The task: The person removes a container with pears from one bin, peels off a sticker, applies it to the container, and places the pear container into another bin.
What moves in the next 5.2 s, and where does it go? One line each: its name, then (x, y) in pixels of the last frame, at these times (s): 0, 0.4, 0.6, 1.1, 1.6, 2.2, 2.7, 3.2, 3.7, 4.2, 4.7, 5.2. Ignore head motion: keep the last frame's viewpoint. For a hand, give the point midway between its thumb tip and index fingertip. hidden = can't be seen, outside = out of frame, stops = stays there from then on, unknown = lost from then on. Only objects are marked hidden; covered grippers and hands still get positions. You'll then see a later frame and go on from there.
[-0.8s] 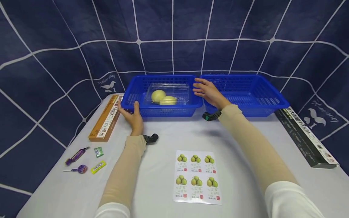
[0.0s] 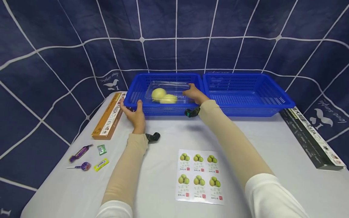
clear plastic container with two pears: (167, 93) (165, 92) (166, 91) (172, 89) (181, 84) (194, 80) (200, 88) (204, 113) (203, 129) stops
left hand: (127, 98) (128, 98) (128, 98) (128, 98) (128, 97) (128, 97) (128, 97) (128, 97) (128, 97) (128, 97) (125, 93) (140, 83)
right hand: (184, 88) (180, 84) (181, 83) (185, 79) (195, 72) (213, 69) (228, 79) (234, 106) (229, 124) (225, 122) (224, 119) (229, 119)

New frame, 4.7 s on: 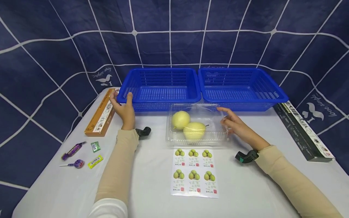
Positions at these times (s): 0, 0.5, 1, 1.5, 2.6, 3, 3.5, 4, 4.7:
white sticker with pear picture: (179, 157) (179, 157) (179, 157) (179, 157) (180, 157) (180, 157) (180, 159) (189, 156) (199, 132)
left hand: (118, 90) (132, 79) (166, 133) (171, 166) (173, 159) (173, 159) (173, 159) (163, 150) (167, 117)
right hand: (219, 115) (223, 115) (198, 150) (185, 160) (184, 156) (184, 157) (185, 161) (196, 155) (205, 129)

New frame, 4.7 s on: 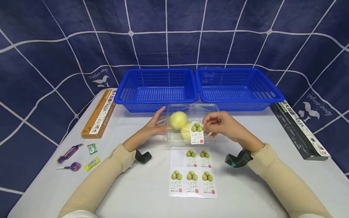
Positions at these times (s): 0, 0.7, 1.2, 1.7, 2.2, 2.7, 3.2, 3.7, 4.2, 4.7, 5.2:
clear plastic container with two pears: (195, 125) (195, 125) (195, 125) (195, 125) (195, 125) (195, 125) (195, 125) (196, 125) (198, 127) (199, 123) (212, 92)
white sticker with pear picture: (197, 133) (195, 115) (195, 116) (195, 117) (195, 118) (195, 118) (195, 118) (195, 119) (197, 120) (199, 115) (211, 84)
left hand: (165, 117) (167, 119) (167, 119) (166, 119) (167, 119) (168, 118) (167, 121) (167, 120) (168, 122) (166, 115) (176, 84)
right hand: (203, 130) (200, 111) (199, 113) (198, 114) (194, 117) (197, 113) (251, 84) (289, 85) (281, 95) stops

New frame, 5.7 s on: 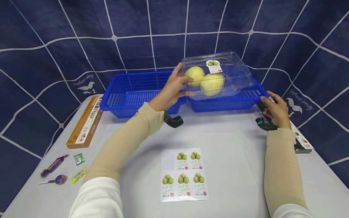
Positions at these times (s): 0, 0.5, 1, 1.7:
clear plastic container with two pears: (216, 76) (223, 80) (222, 87) (221, 89)
white sticker with pear picture: (214, 67) (222, 72) (223, 82) (220, 86)
left hand: (185, 69) (198, 74) (202, 82) (203, 82)

